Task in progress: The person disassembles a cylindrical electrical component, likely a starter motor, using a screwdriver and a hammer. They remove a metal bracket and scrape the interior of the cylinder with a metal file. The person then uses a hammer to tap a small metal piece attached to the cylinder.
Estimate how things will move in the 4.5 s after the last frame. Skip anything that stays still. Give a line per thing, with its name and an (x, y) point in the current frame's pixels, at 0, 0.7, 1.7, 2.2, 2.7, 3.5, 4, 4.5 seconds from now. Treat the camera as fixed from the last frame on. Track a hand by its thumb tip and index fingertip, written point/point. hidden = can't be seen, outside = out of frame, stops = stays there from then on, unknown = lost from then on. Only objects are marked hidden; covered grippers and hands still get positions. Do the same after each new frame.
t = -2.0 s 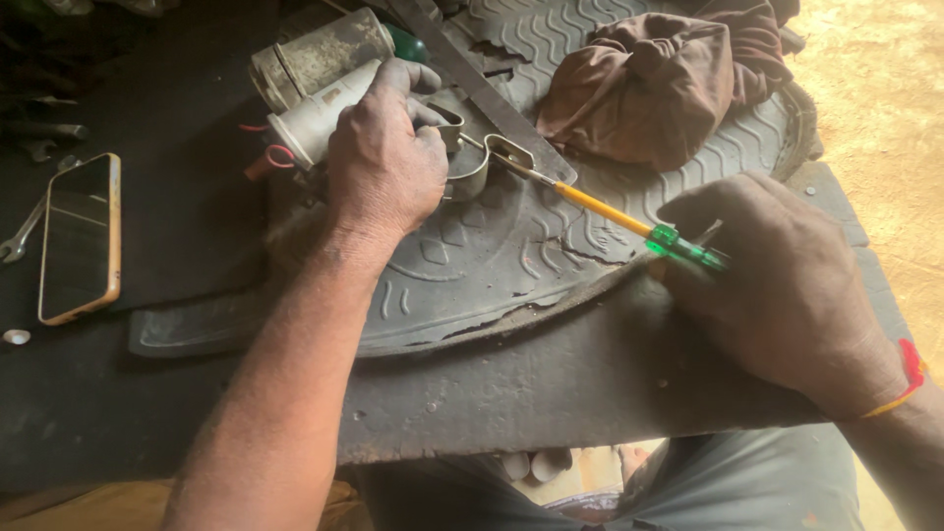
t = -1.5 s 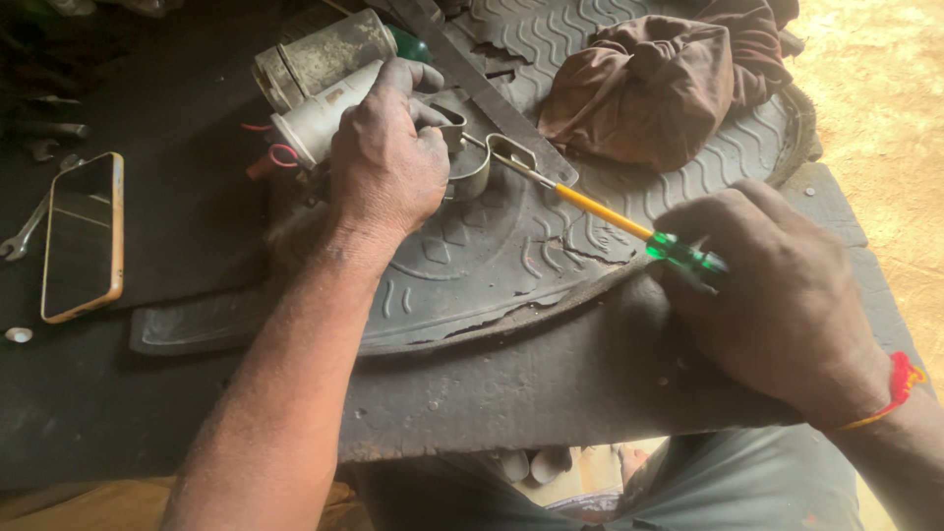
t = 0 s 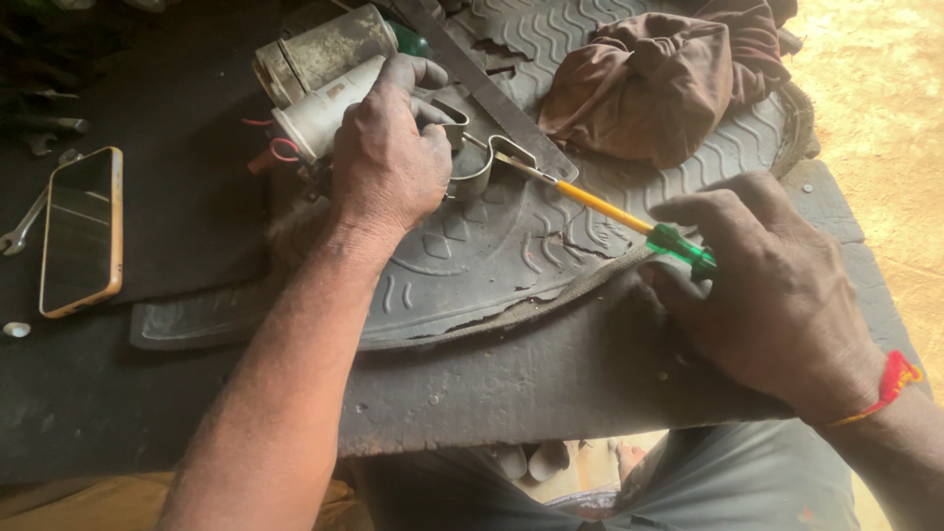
green-handled screwdriver with yellow shaft: (637, 226) (636, 224) (635, 224) (634, 220) (636, 222) (629, 198) stops
metal clamp bracket: (469, 155) (469, 154) (467, 152) (467, 152) (468, 152) (448, 85) (468, 99) (467, 100)
brown cloth rag: (659, 83) (659, 83) (659, 83) (659, 83) (659, 83) (659, 83) (659, 83) (733, 10)
left hand: (424, 126)/(434, 78) (424, 124)/(438, 84) (421, 124)/(439, 90) (424, 124)/(439, 88) (427, 124)/(440, 87) (465, 105)/outside (516, 142)/outside (519, 130)/(469, 55)
right hand: (655, 270)/(667, 214) (648, 267)/(664, 210) (645, 263)/(662, 203) (655, 245)/(661, 215) (660, 261)/(662, 212) (633, 168)/(617, 121) (510, 57)/(479, 45) (571, 104)/(598, 75)

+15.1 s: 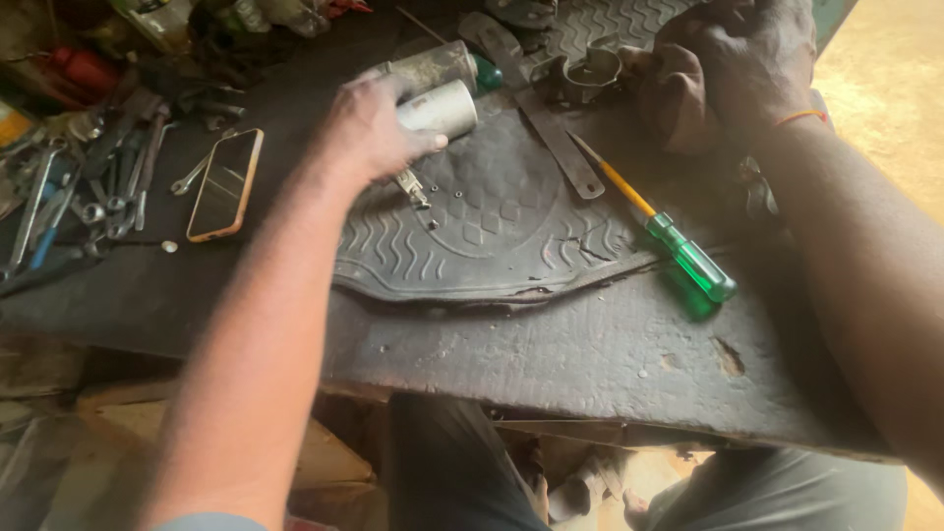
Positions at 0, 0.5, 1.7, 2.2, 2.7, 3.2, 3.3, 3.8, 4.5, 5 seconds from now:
brown cloth rag: (681, 91) (677, 99) (678, 99) (627, 53) (617, 69) stops
silver cylindrical ignition coil: (434, 114) (422, 135) (480, 148) (474, 149) (462, 154) (457, 159) (460, 158) (461, 159) (476, 159) (474, 157)
long flat metal blade with a hole: (540, 115) (540, 115) (540, 115) (540, 115) (576, 75) (620, 26) (620, 23) (683, 65) (648, 75) (635, 83)
left hand: (438, 143)/(413, 90) (413, 164)/(371, 98) (463, 191)/(425, 119) (471, 187)/(429, 114) (473, 189)/(427, 119) (478, 186)/(430, 123) (481, 185)/(434, 125) (489, 186)/(435, 124) stops
right hand: (714, 36)/(723, 16) (710, 35)/(737, 8) (657, 44)/(654, 62) (643, 51)/outside (580, 137)/(610, 129) (639, 44)/(624, 49) (635, 30)/(621, 40) (586, 91)/(591, 88) (567, 101)/(580, 89) (560, 115)/(574, 103)

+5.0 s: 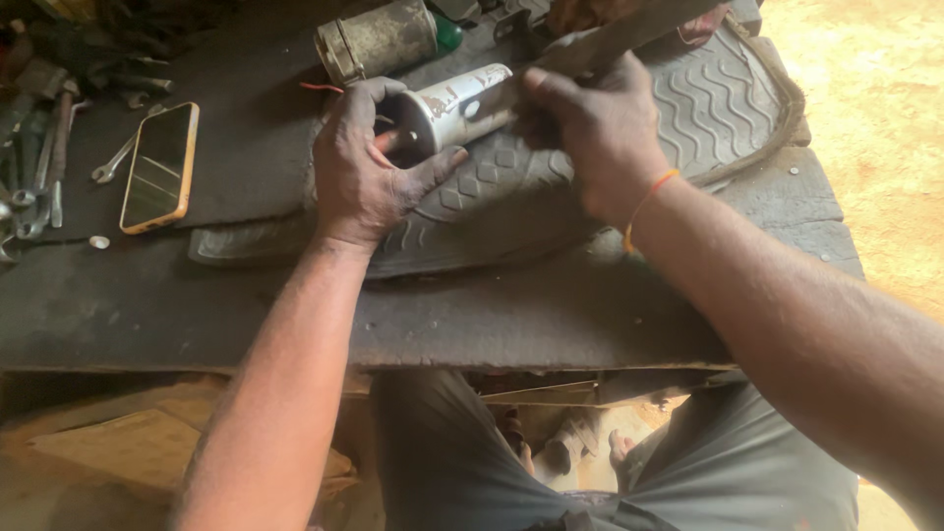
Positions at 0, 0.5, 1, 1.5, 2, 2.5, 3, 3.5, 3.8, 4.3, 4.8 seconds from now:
long flat metal blade with a hole: (605, 44) (609, 41) (610, 39) (621, 33) (598, 31) (588, 41) (592, 40) (601, 35) (599, 33) stops
left hand: (467, 151)/(406, 91) (463, 147)/(402, 89) (467, 153)/(406, 85) (463, 158)/(407, 85) (461, 156)/(411, 78) (471, 154)/(417, 80) (467, 154)/(411, 83) (470, 162)/(417, 78) (469, 162)/(421, 78) (467, 166)/(423, 78) (468, 167)/(431, 76)
right hand: (534, 77)/(546, 65) (533, 73)/(546, 59) (530, 71)/(536, 65) (543, 57)/(546, 55) (536, 60)/(545, 49) (519, 72)/(530, 58) (521, 70)/(528, 57) (527, 62)/(528, 60) (529, 62)/(536, 52) (523, 61)/(527, 53) (525, 63)/(527, 55)

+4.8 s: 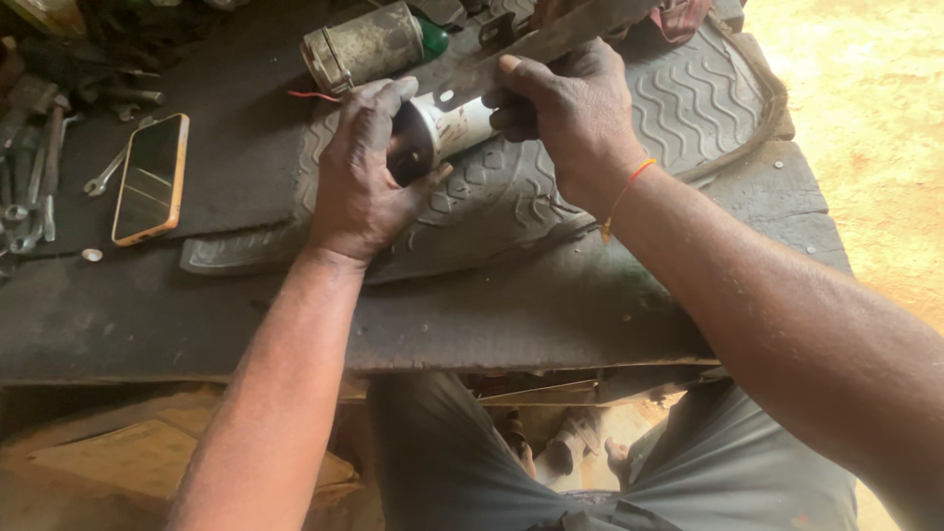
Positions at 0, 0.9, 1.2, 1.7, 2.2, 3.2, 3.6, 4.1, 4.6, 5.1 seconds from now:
brown cloth rag: (646, 21) (646, 21) (646, 21) (646, 21) (646, 21) (646, 21) (646, 21) (646, 21) (646, 21) (627, 9)
silver cylindrical ignition coil: (447, 125) (450, 128) (447, 125) (447, 123) (446, 117) (450, 115) (450, 116) (452, 121) (405, 116) (406, 128)
long flat metal blade with a hole: (568, 32) (559, 29) (568, 27) (568, 30) (570, 31) (599, 33) (602, 29) outside (517, 136) (505, 151)
left hand: (454, 168)/(411, 79) (465, 171)/(411, 82) (463, 172)/(406, 82) (460, 167)/(402, 78) (458, 162)/(398, 75) (460, 164)/(398, 82) (455, 163)/(394, 80) (450, 167)/(394, 82) (402, 135)/(323, 63) (346, 106)/(348, 91)
right hand: (506, 62)/(508, 54) (503, 59)/(510, 48) (507, 58)/(510, 51) (508, 60)/(512, 54) (506, 66)/(510, 61) (522, 80)/(526, 72) (524, 68)/(525, 65) (579, 30)/(571, 14) (521, 136)/(515, 114) outside

